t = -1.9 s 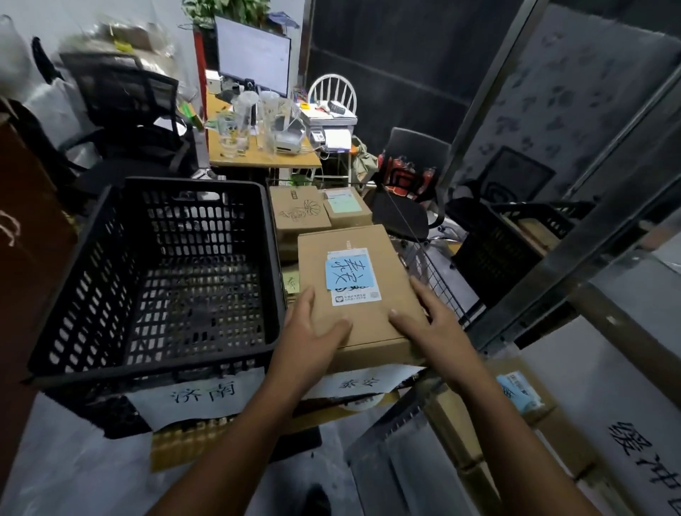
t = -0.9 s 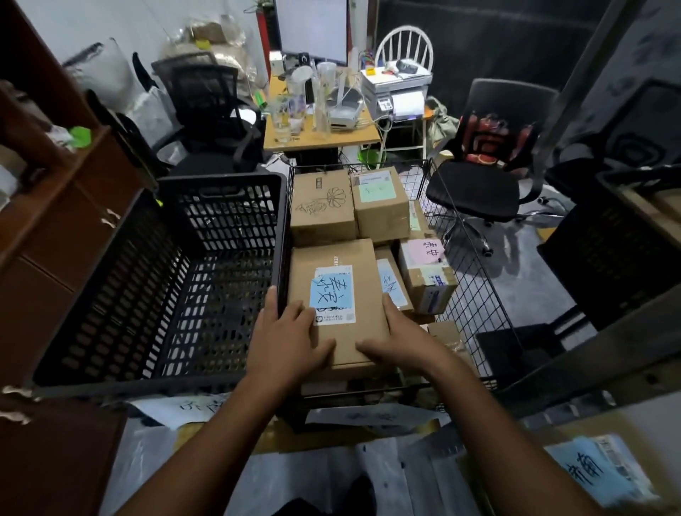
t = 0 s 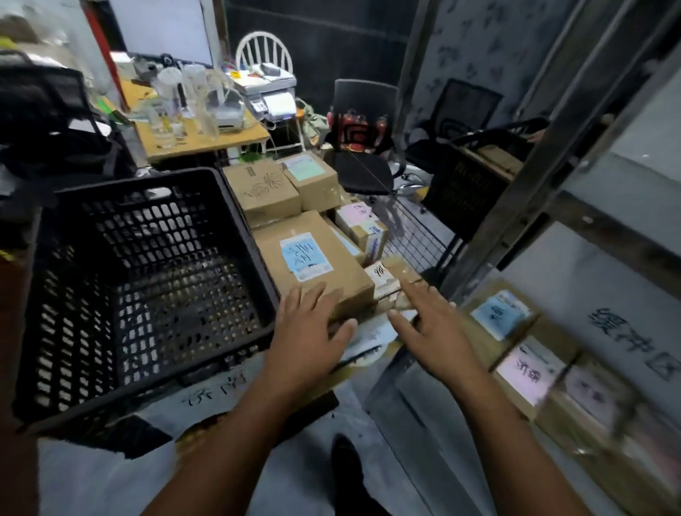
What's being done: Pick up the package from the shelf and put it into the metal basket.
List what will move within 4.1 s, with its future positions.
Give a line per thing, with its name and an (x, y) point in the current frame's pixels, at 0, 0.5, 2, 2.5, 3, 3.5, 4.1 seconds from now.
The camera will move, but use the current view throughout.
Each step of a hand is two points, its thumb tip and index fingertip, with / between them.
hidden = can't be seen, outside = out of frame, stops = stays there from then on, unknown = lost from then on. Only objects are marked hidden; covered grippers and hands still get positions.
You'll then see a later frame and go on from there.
left hand: (352, 316)/(339, 282) (486, 475)/(468, 405) unknown
right hand: (389, 310)/(401, 278) (529, 504)/(556, 452) unknown

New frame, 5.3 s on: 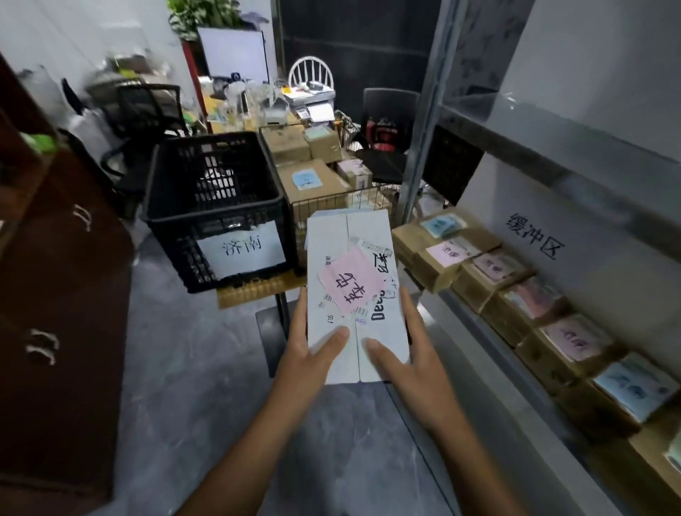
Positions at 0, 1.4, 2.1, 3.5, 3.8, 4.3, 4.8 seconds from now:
white and blue box with pink note: (354, 293) (338, 127) (350, 158) (355, 162) stops
left hand: (346, 328)/(318, 287) (336, 141)/(318, 135) (351, 172)/(339, 161) (398, 273)/(408, 249) (538, 413)/(559, 360) outside unknown
right hand: (369, 340)/(397, 286) (350, 122)/(358, 113) (363, 164)/(373, 154) (435, 297)/(468, 299) (574, 463)/(634, 469) unknown

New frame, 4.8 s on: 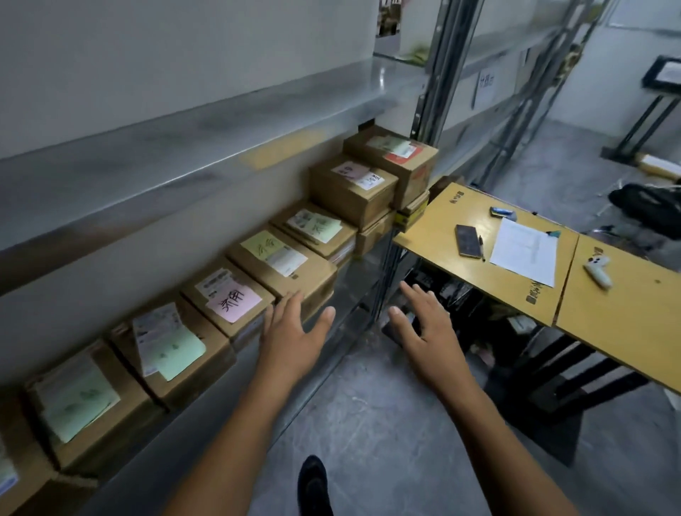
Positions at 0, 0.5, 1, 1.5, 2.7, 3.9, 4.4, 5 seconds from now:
cardboard box with pink note and white label: (354, 185) (354, 185) (352, 182) (349, 185) (298, 291) hidden hidden hidden
left hand: (328, 305)/(301, 285) (352, 208)/(332, 210) (366, 176)/(340, 190) (358, 184)/(342, 187) (338, 319)/(263, 333) unknown
right hand: (392, 306)/(401, 278) (390, 211)/(397, 196) (396, 170)/(392, 161) (388, 176)/(383, 164) (350, 293)/(322, 236) unknown

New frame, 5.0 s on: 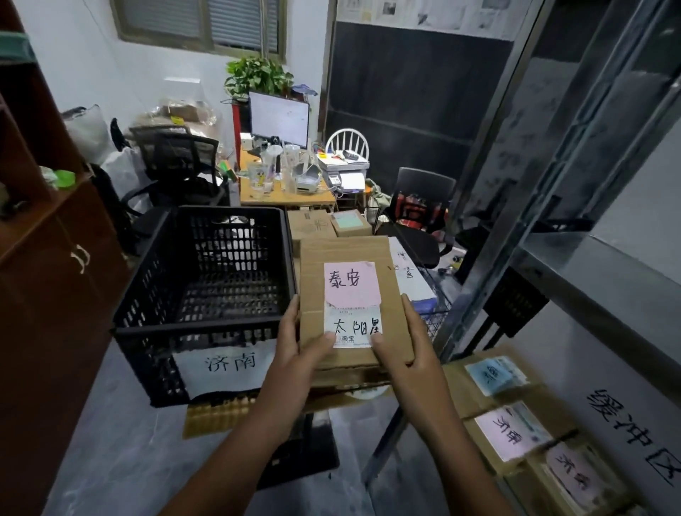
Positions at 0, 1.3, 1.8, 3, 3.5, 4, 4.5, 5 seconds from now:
cardboard box with pink note and white label: (352, 305) (321, 248) stops
left hand: (329, 334)/(300, 293) (317, 248)/(300, 234) (331, 250)/(324, 236) outside unknown
right hand: (374, 333)/(403, 294) (340, 242)/(352, 235) (365, 264)/(381, 256) unknown

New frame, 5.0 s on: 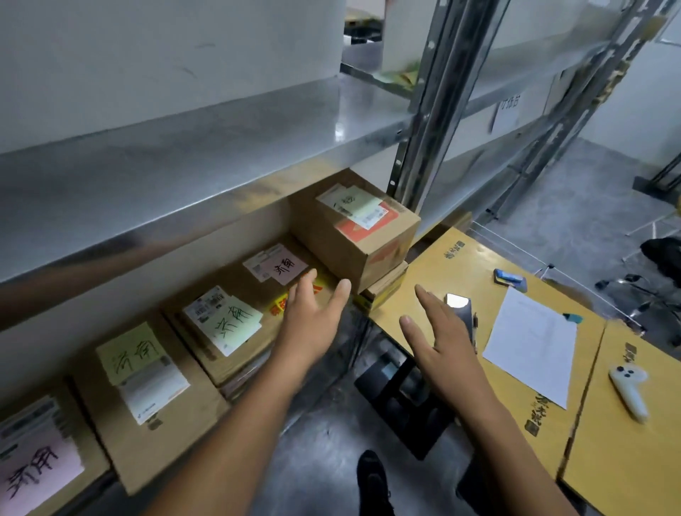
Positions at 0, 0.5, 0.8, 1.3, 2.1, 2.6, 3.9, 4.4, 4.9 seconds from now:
red-printed cardboard box with green note: (355, 218) (345, 223) (342, 230) (347, 236) outside hidden hidden hidden hidden
left hand: (345, 278)/(316, 263) (378, 213)/(335, 228) (369, 230)/(335, 231) (375, 253)/(333, 242) outside unknown
right hand: (406, 315)/(417, 282) (416, 242)/(419, 215) (412, 222)/(414, 202) (405, 236)/(409, 204) outside unknown

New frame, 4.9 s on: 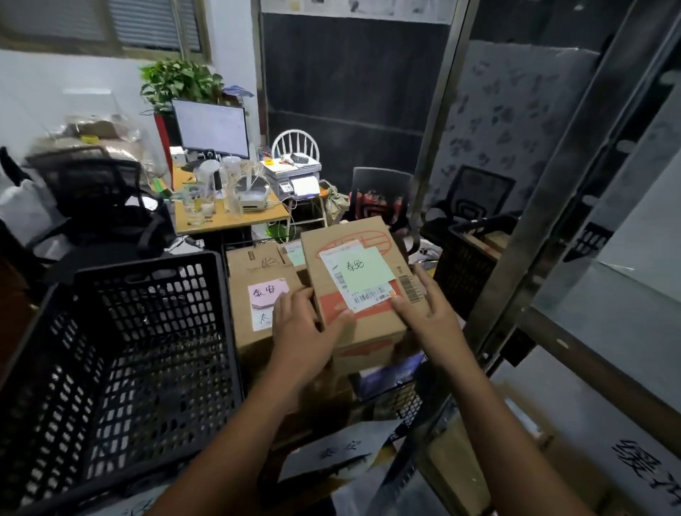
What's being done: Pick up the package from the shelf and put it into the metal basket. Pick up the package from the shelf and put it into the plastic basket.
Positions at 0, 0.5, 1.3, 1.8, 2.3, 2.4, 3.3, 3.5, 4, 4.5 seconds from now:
narrow cardboard box with blue note: (511, 428) (511, 428) (511, 428) (511, 428) (511, 428) (511, 428) (489, 446) (484, 448) (454, 485) outside
left hand: (348, 307)/(312, 285) (349, 302)/(327, 275) (356, 393)/(356, 350) (471, 514)/(457, 444) (511, 485)/(488, 443) (506, 473)/(482, 440) (476, 462)/(443, 433) (478, 464)/(446, 435) (440, 514)/(425, 496) outside
right hand: (392, 296)/(412, 263) (389, 293)/(393, 274) (396, 416)/(437, 384) outside/(554, 514) outside/(597, 501) outside/(587, 494) (523, 486)/(545, 469) (517, 483)/(543, 469) (525, 486)/(539, 468) (529, 491)/(537, 465)

